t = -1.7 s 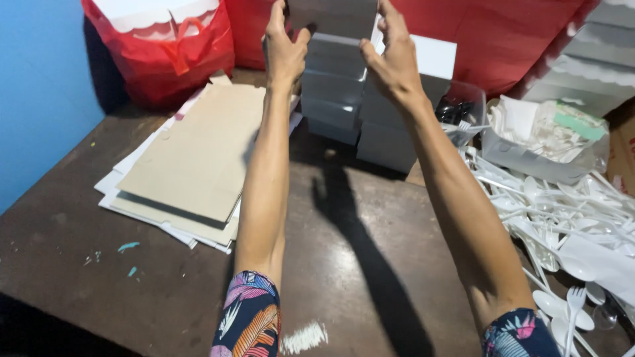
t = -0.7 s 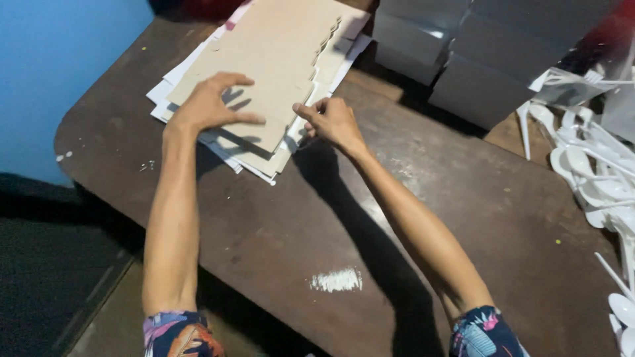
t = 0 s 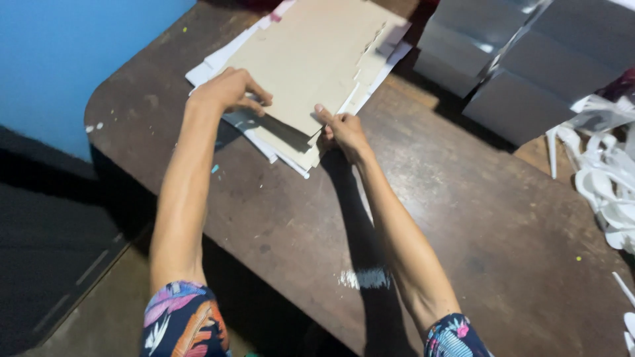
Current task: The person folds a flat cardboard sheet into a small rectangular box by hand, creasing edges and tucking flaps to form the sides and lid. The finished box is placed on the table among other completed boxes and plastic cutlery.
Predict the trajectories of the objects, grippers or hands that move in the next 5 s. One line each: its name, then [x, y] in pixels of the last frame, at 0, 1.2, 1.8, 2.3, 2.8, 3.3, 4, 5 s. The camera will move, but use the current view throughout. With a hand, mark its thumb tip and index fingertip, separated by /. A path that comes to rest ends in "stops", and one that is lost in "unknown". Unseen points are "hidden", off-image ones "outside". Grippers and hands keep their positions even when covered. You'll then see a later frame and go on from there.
beige and white scalloped cardboard sheet: [313, 58] [269, 17] [305, 111] [359, 148] [479, 234] [508, 242] [504, 238] [519, 250]
left hand: [263, 114]/[272, 102] [213, 29]/[224, 18] [264, 143]/[272, 140] [357, 233]/[363, 231] [449, 325]/[453, 324] [500, 349]/[516, 304] [425, 279]/[430, 268] [474, 293]/[496, 242]
right hand: [318, 108]/[326, 127] [329, 110]/[328, 127] [341, 109]/[332, 122] [395, 156]/[401, 155] [518, 262]/[545, 246] [501, 279]/[507, 246] [525, 274]/[514, 259] [489, 306]/[507, 267]

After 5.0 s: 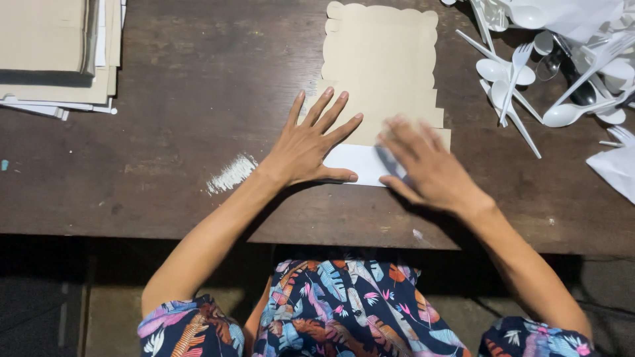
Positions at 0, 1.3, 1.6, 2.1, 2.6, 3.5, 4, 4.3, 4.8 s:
beige and white scalloped cardboard sheet: [382, 114] [377, 114] [381, 115] [386, 113] [385, 114] [379, 119] [377, 128] [375, 127] [382, 123]
left hand: [360, 179]/[361, 118] [307, 214]/[326, 183] [352, 222]/[357, 184] [336, 226]/[353, 182] [329, 194]/[327, 131] [318, 88]/[301, 37] [364, 157]/[365, 108] [363, 160]/[362, 108] [367, 163]/[390, 133]
right hand: [378, 183]/[376, 138] [427, 225]/[429, 185] [365, 233]/[362, 187] [438, 224]/[433, 182] [432, 193]/[444, 140] [451, 88]/[469, 53] [425, 100]/[420, 89] [371, 197]/[362, 156] [427, 206]/[425, 168]

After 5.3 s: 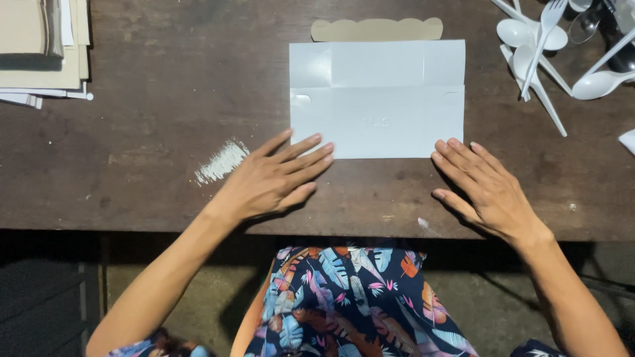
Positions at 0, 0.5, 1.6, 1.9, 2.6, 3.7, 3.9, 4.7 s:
beige and white scalloped cardboard sheet: [377, 114] [378, 110] [391, 109] [401, 104] [387, 119] [383, 129] [384, 137] [373, 134]
left hand: [316, 187]/[335, 156] [310, 186]/[326, 156] [359, 151]/[363, 37] [349, 135]/[371, 62] [327, 201]/[356, 181] [352, 229]/[350, 174] [289, 266]/[299, 211] [352, 158]/[331, 85]
right hand: [436, 192]/[434, 154] [340, 223]/[329, 163] [449, 168]/[452, 152] [455, 139]/[470, 134] [435, 35]/outside [450, 190]/[437, 175] [417, 224]/[413, 201] [383, 135]/[387, 93]

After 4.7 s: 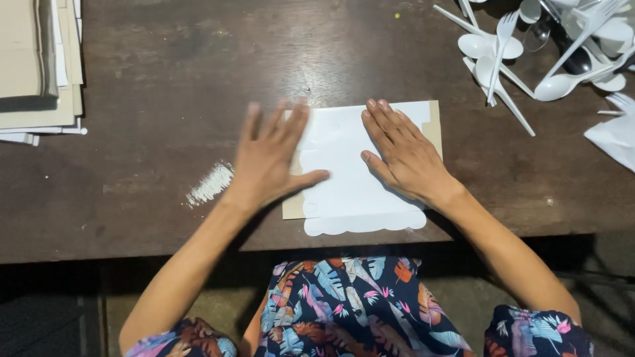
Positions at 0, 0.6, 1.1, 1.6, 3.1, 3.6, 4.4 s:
beige and white scalloped cardboard sheet: [352, 154] [353, 152] [366, 154] [370, 153] [380, 133] [370, 139] [372, 137]
left hand: [334, 177]/[309, 111] [322, 179]/[298, 109] [419, 180]/[407, 102] [351, 229]/[331, 126] [382, 148]/[373, 108] [403, 128]/[385, 72] [341, 132]/[331, 78]
right hand: [361, 154]/[363, 114] [352, 149]/[342, 115] [411, 144]/[411, 104] [411, 146]/[413, 107] [420, 110]/[424, 74] [370, 106]/[376, 71] [325, 111]/[330, 75]

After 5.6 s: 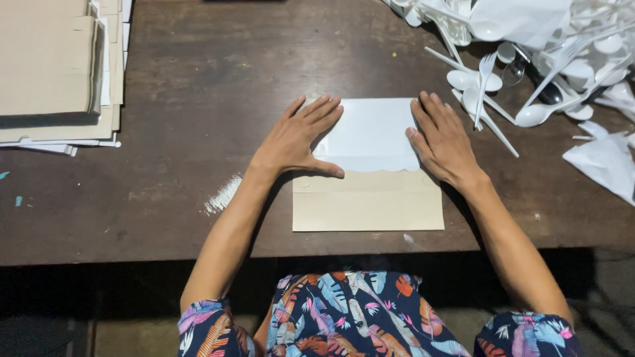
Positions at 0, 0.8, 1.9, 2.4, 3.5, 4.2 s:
beige and white scalloped cardboard sheet: [368, 161] [365, 170] [364, 173] [362, 172] [361, 173] [354, 172]
left hand: [345, 180]/[346, 109] [342, 97]/[325, 83] [337, 127]/[323, 88] [336, 127]/[324, 86] [323, 122]/[301, 82] [321, 123]/[301, 84]
right hand: [408, 133]/[413, 103] [400, 84]/[406, 79] [374, 89]/[378, 69] [367, 119]/[372, 90] [385, 108]/[397, 90] [347, 87]/[353, 75]

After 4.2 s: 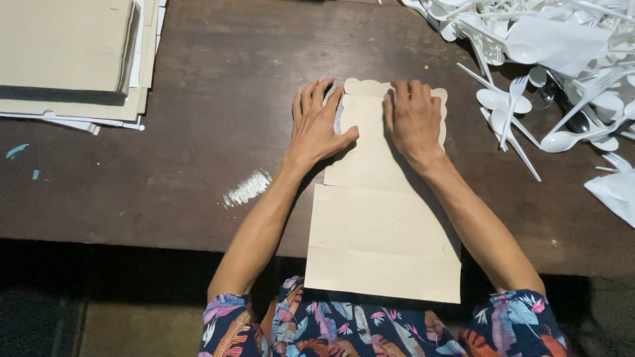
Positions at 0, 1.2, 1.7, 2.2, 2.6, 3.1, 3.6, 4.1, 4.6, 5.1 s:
left hand: [358, 132]/[341, 90] [334, 85]/[335, 57] [356, 115]/[360, 83] [358, 114]/[356, 77] [362, 85]/[346, 68] [359, 151]/[353, 88] [363, 87]/[338, 53] [359, 151]/[342, 88] [363, 91]/[340, 60] [355, 148]/[334, 94]
right hand: [388, 99]/[395, 87] [366, 117]/[377, 96] [370, 112]/[371, 91] [366, 107]/[364, 89] stops

